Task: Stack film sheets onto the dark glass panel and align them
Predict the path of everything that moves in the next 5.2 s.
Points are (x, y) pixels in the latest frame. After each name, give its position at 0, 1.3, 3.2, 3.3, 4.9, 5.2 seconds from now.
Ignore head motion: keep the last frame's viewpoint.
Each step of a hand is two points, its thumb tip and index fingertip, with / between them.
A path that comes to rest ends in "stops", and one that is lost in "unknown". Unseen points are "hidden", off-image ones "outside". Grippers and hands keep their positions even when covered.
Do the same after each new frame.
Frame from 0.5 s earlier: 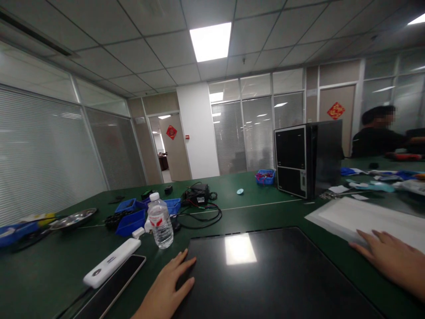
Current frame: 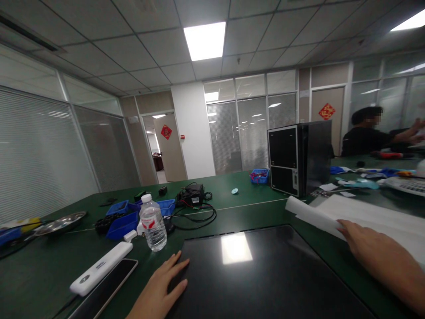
translucent film sheet: (359, 225) (250, 277) (185, 306) (185, 306) hidden hidden
translucent film sheet: hidden (365, 232) (259, 264) (257, 265) (254, 277) (254, 277)
translucent film sheet: hidden hidden hidden hidden (370, 231) (349, 239)
left hand: (184, 280)/(188, 261) (175, 278)/(185, 259) (179, 280)/(184, 261) stops
right hand: (343, 236)/(335, 228) (308, 278)/(296, 264) (315, 272)/(301, 252) (316, 271)/(301, 251) (353, 242)/(347, 238) (330, 251)/(324, 246)

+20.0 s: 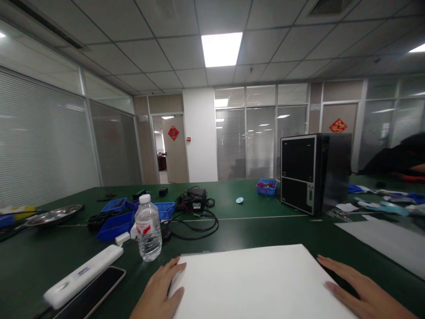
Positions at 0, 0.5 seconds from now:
right hand: (332, 290)/(320, 261) (331, 302)/(316, 269)

